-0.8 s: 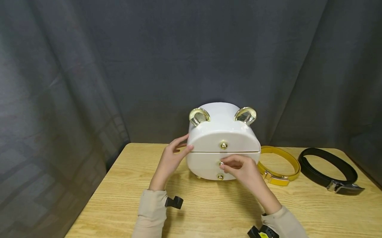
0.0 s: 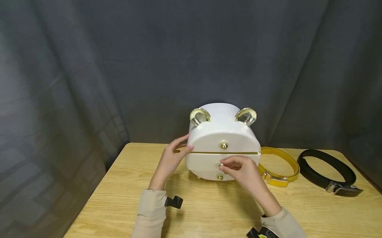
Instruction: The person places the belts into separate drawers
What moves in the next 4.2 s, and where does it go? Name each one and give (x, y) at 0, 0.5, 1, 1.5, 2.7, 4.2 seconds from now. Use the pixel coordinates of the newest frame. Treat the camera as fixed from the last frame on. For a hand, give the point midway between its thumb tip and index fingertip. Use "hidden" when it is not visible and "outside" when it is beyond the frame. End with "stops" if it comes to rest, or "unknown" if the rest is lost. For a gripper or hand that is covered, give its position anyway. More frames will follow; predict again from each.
white drawer with gold knob: (220, 162) (221, 163) (222, 165) (223, 167) (225, 173) (226, 178)
right hand: (222, 167) (223, 169) (224, 174) (225, 177) (226, 186) (227, 199)

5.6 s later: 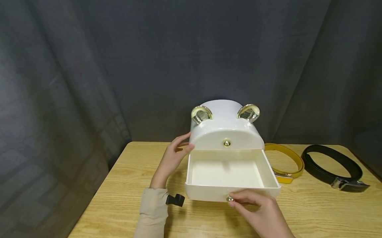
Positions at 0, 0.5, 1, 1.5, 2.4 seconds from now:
right hand: (231, 203) (235, 204) (262, 203) (293, 195) (295, 169)

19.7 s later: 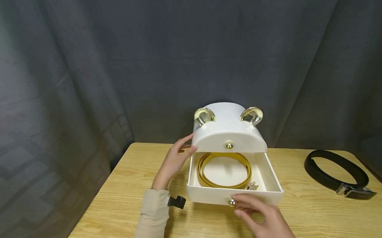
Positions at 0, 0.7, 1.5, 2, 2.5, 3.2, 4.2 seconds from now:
white drawer with gold knob: (232, 190) (232, 190) (232, 187) (232, 183) (231, 178) (230, 173) (228, 167)
right hand: (235, 208) (235, 206) (236, 201) (236, 198) (234, 191) (233, 184) (231, 176)

